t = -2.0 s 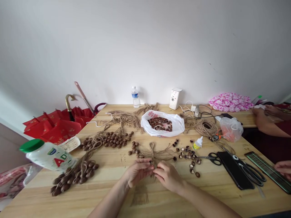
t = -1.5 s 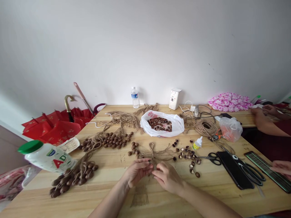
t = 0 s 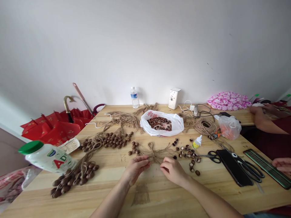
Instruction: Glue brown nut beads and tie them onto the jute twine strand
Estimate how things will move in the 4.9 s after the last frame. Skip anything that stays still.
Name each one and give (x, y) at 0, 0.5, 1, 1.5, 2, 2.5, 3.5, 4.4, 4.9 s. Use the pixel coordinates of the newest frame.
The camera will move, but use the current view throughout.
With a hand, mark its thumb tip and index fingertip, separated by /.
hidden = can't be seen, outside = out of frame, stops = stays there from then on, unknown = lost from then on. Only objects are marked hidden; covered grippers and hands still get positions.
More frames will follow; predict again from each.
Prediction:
brown nut shell half: (149, 159) (150, 159) (144, 159) (144, 168) (145, 166) (146, 168) stops
left hand: (149, 161)/(148, 158) (149, 161)/(150, 158) (142, 160)/(143, 155) (143, 170)/(147, 165) (143, 166)/(147, 163) (145, 167)/(148, 165) stops
right hand: (163, 167)/(161, 169) (149, 168)/(149, 162) (149, 167)/(150, 168) (149, 167)/(150, 170) (149, 170)/(151, 173) (150, 169)/(152, 172) (150, 168)/(151, 169) stops

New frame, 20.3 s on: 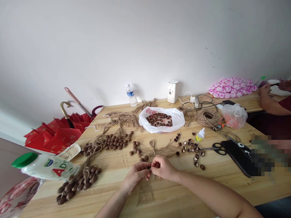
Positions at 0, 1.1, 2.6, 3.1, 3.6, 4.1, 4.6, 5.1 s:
right hand: (152, 169)/(153, 169) (162, 153)/(161, 155) unknown

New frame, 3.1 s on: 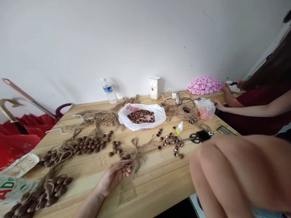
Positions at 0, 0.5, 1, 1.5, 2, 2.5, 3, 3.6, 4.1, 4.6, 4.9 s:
brown nut shell half: hidden hidden hidden hidden hidden (171, 134) (162, 140) (133, 165) (129, 164) (130, 163) (131, 162)
right hand: (217, 133)/(206, 129) (180, 150)/(173, 151) (179, 151)/(173, 150) (175, 145)/(169, 148) (167, 133)/(163, 133) (172, 133)/(169, 134) (165, 143)/(162, 145) (132, 168)/(131, 166) (131, 167)/(128, 165) (132, 167)/(127, 165) (134, 164)/(131, 161)

